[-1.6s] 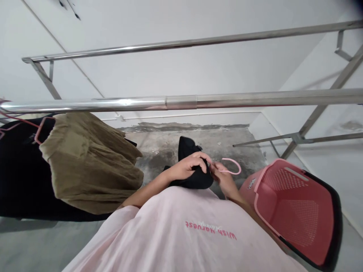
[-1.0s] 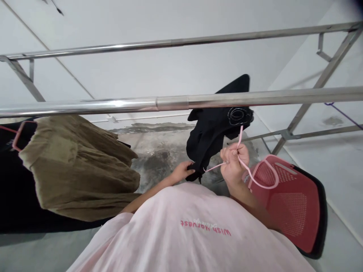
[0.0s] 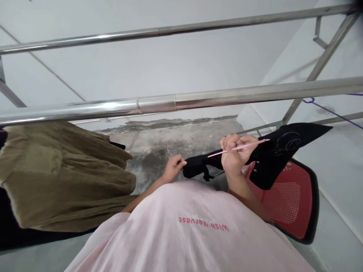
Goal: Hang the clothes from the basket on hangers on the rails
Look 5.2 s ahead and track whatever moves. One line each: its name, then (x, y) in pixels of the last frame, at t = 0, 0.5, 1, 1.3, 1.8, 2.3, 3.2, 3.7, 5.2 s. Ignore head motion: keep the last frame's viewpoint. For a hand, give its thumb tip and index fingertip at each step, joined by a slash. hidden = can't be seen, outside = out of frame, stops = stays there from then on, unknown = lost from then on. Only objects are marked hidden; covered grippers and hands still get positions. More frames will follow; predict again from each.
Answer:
black embellished garment: (269, 153) (249, 163) (244, 170) (245, 171) (243, 177) (211, 166) (225, 166) (216, 170) (139, 163)
pink hanger: (239, 147) (234, 148) (225, 152) (225, 154) (222, 158) (220, 169) (246, 152) (227, 151) (103, 140)
left hand: (186, 162)/(182, 165) (185, 164)/(180, 166) (193, 163)/(184, 158) (187, 158)/(185, 155) (182, 152)/(184, 149) (172, 146)/(177, 143) (183, 158)/(180, 144) (193, 160)/(189, 161) (72, 175)/(76, 170)
right hand: (229, 144)/(242, 144) (229, 144)/(231, 149) (216, 150)/(220, 152) (214, 150)/(216, 154) (210, 155)/(212, 159) (215, 173)/(218, 178) (243, 150)/(240, 153) (220, 150)/(218, 156) (190, 162)/(193, 160)

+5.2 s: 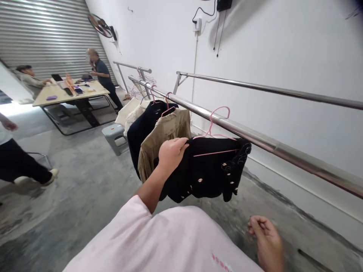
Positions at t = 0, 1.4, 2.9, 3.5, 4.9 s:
black embellished garment: (207, 170) (85, 74) stops
left hand: (187, 145)/(188, 144) (144, 156)/(139, 148) (73, 152)/(78, 154) (66, 135)/(72, 138) (108, 105)/(112, 108)
right hand: (251, 219)/(252, 220) (163, 187)/(162, 184) (105, 145)/(105, 145) (87, 138)/(89, 138) (117, 116)/(118, 116)

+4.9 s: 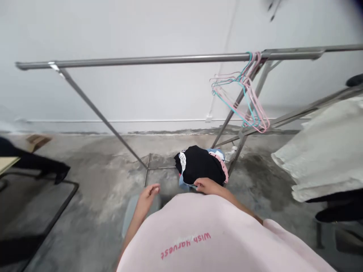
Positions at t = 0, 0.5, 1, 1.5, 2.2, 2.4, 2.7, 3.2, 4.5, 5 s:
turquoise hanger: (240, 97) (240, 97) (226, 93) (223, 92) (185, 155) (198, 148) (207, 159) (205, 162) (176, 143) (189, 135)
black top with white lace: (200, 164) (200, 164) (200, 164) (200, 164) (200, 164) (200, 164) (200, 164) (195, 165) (169, 165) (188, 161)
left hand: (158, 188)/(159, 186) (155, 169)/(157, 168) (156, 163)/(158, 163) (160, 165)/(162, 166) (164, 167)/(165, 167) (164, 167)/(165, 167) (161, 169)/(163, 168) (163, 166)/(164, 166) (171, 153)/(173, 151) (176, 160)/(176, 158)
right hand: (197, 189)/(194, 186) (229, 143)/(241, 134) (232, 119)/(238, 113) (219, 104)/(219, 103) (189, 150)/(191, 152) (200, 145)/(201, 148) (197, 167)/(199, 163) (201, 169)/(201, 168) (174, 161)/(175, 152) (190, 145)/(192, 145)

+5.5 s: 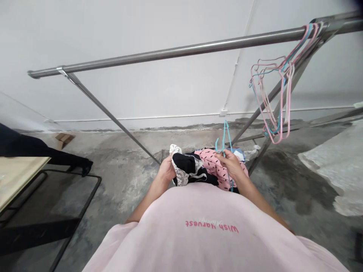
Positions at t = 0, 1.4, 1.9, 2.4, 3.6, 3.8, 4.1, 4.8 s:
turquoise hanger: (225, 144) (226, 144) (221, 149) (218, 151) (195, 157) (197, 158) (201, 160) (190, 149)
black top with white lace: (190, 168) (198, 160) (190, 165) (182, 171) (182, 165) (183, 165) (188, 164) (192, 163)
left hand: (178, 154)/(183, 154) (183, 169)/(182, 156) unknown
right hand: (216, 156)/(218, 155) (217, 150)/(222, 147) (218, 155)/(220, 155) (234, 150)/(232, 152) (208, 158)/(215, 163) (209, 159)/(217, 165) (203, 161)/(207, 167) (214, 152)/(210, 149)

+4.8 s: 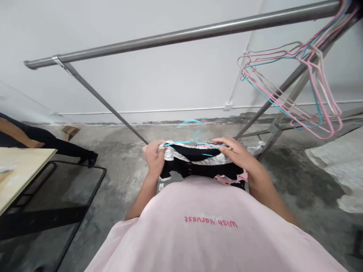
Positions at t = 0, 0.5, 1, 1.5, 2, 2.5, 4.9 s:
turquoise hanger: (192, 145) (181, 142) (151, 138) (181, 139) (177, 132) (78, 81) (91, 81)
black top with white lace: (193, 162) (192, 160) (173, 155) (191, 158) (190, 153) (136, 137) (116, 115)
pink garment with black dashes: (231, 178) (231, 178) (231, 178) (231, 178) (231, 178) (231, 178) (194, 147)
left hand: (167, 146)/(167, 144) (155, 147)/(154, 144) (125, 144)/(122, 143) (173, 146)/(169, 141) (185, 140)/(182, 141) (92, 111)/(94, 108) (187, 135)/(194, 138)
right hand: (218, 149)/(212, 146) (224, 146)/(226, 145) (253, 152)/(241, 140) (210, 161)/(204, 160) (202, 170)/(196, 165) (210, 154)/(212, 158) (216, 147)/(213, 141)

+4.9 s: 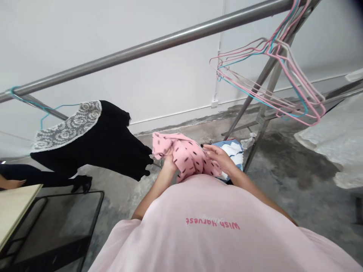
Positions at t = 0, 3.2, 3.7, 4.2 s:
right hand: (206, 153)/(204, 147) (210, 158)/(212, 152) (210, 172)/(207, 164) (191, 167)/(191, 141)

